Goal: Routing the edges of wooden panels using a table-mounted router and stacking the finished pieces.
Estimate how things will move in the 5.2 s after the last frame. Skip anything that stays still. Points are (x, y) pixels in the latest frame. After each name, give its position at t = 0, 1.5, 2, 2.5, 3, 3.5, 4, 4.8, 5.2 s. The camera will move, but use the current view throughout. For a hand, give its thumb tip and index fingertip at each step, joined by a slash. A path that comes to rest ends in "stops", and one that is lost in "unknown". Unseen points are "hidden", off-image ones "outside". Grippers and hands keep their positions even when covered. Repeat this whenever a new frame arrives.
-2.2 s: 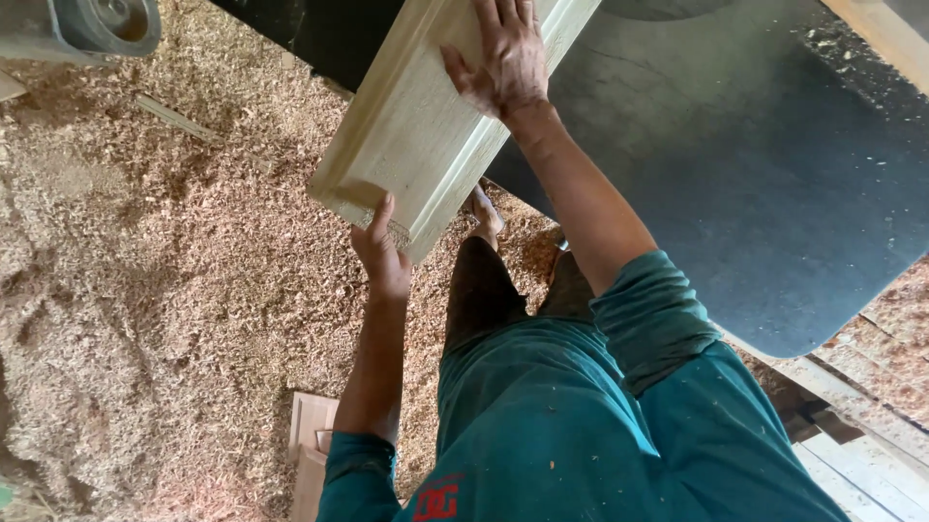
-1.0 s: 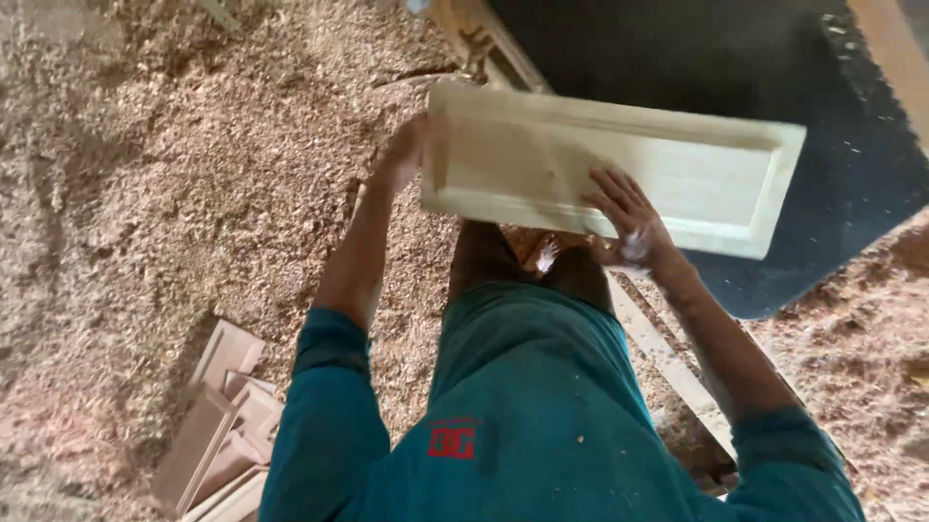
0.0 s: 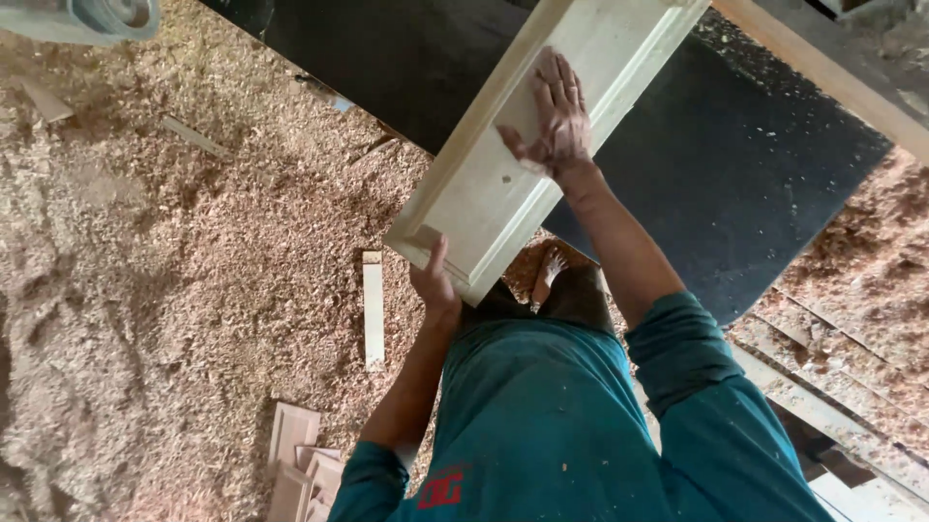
pale raised wooden panel: (544, 130) (397, 96) (429, 158) (593, 178) (589, 154) (536, 122) (481, 116) (429, 104) (410, 94)
left hand: (443, 236)/(434, 233) (311, 134)/(309, 140) (327, 278)/(305, 253) (500, 320)/(508, 303) (493, 269)/(472, 267) (446, 233)/(436, 231) (403, 202)/(402, 209) (365, 171)/(360, 179) (339, 156)/(335, 160)

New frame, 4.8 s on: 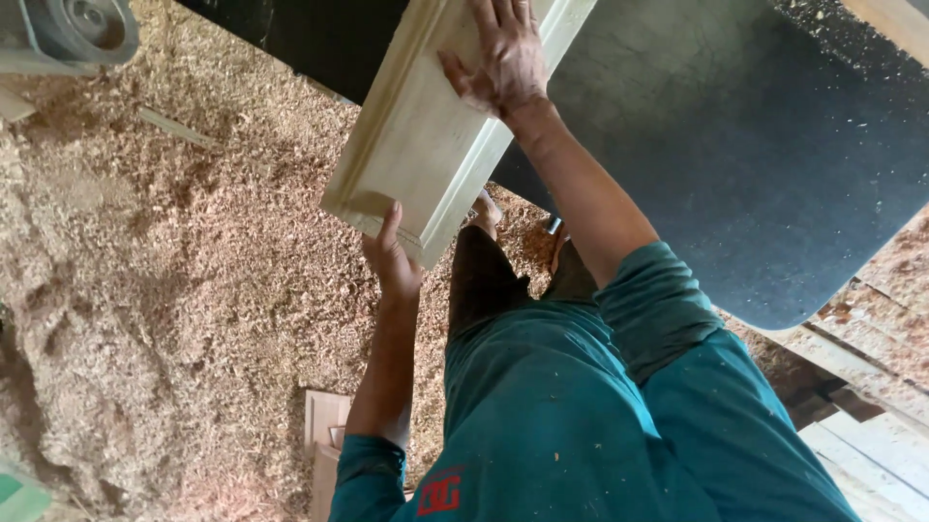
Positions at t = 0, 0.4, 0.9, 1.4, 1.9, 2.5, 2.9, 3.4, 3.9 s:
pale raised wooden panel: (450, 101) (420, 93) (391, 88) (386, 286) (451, 461) outside outside (399, 366) (399, 366)
left hand: (398, 202)/(389, 205) (370, 190)/(361, 188) (334, 193)/(351, 178) (416, 405)/(405, 370) (466, 466)/(468, 457) outside outside (442, 515)/outside outside
right hand: (442, 49)/outside (418, 35)/outside (384, 22)/outside (371, 232)/(361, 215) (482, 281)/(474, 276) (438, 460)/(425, 439) (413, 513)/(396, 495) outside/(377, 501) outside

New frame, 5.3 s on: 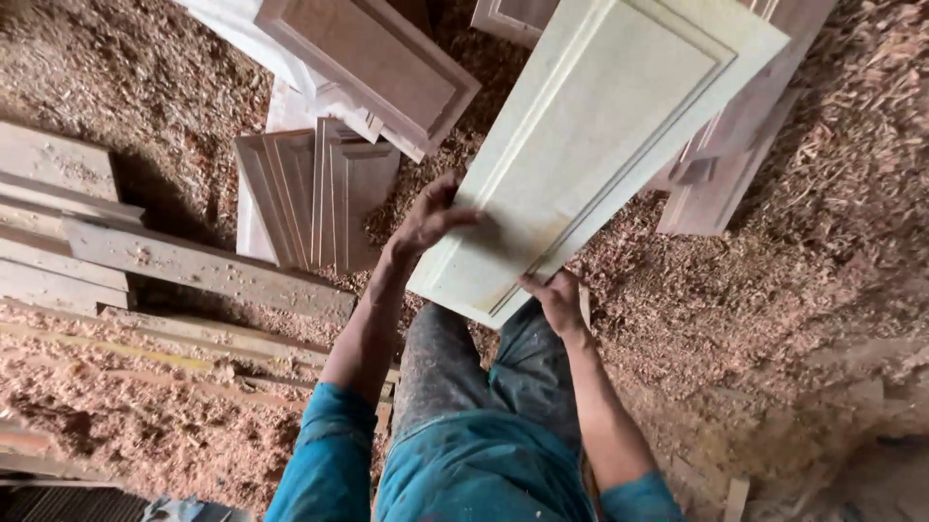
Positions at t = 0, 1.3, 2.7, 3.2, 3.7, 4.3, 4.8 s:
pale raised wooden panel: (588, 152) (672, 221) outside outside stops
pale raised wooden panel: hidden hidden hidden hidden hidden (468, 106) (698, 424)
left hand: (481, 226)/(469, 205) (489, 310)/(517, 285) (606, 61)/(572, 53) outside outside (443, 263)/(441, 250) (433, 254)/(459, 262)
right hand: (517, 283)/(521, 273) (621, 185)/(601, 182) (795, 5)/(775, 32) (522, 156)/(517, 155) (516, 136)/(514, 132) (504, 76)/(520, 109) (623, 259)/(595, 235)

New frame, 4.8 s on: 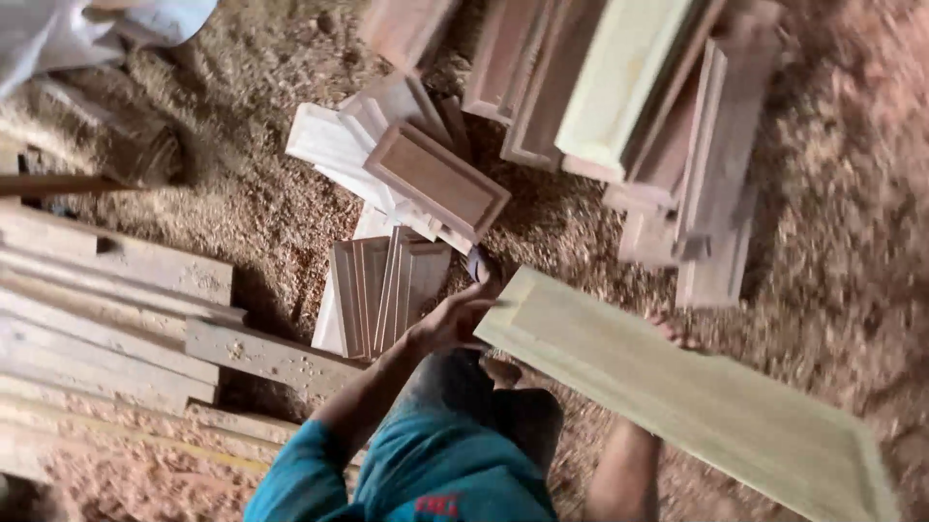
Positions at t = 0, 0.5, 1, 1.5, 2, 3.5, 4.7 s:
pale raised wooden panel: (690, 399) outside outside outside outside outside outside
left hand: (483, 281)/(500, 300) outside outside outside outside outside outside
right hand: (615, 288)/(594, 276) outside outside outside outside outside outside

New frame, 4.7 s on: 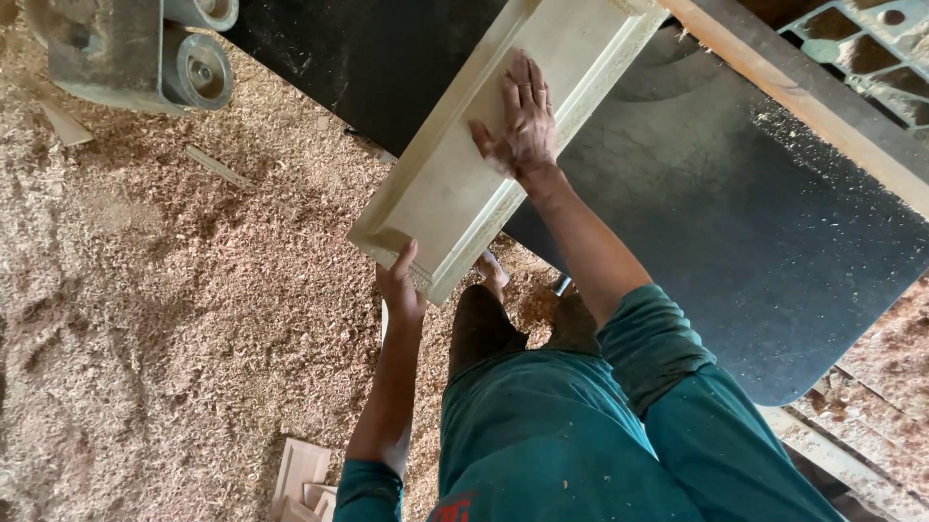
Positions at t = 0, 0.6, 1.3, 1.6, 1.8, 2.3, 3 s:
pale raised wooden panel: (501, 138) (434, 110) (582, 267) (630, 260) (640, 245) (605, 206) (555, 159)
left hand: (416, 245)/(410, 244) (358, 199)/(341, 199) (455, 404)/(459, 380) (539, 374)/(552, 362) (525, 384)/(499, 344) (519, 312)/(500, 309) (461, 274)/(453, 269)
right hand: (470, 120)/(503, 68) (420, 81)/(450, 26) (623, 282)/(605, 285) (653, 300)/(660, 301) (619, 247)/(643, 216) (584, 206)/(608, 172) (523, 161)/(546, 117)

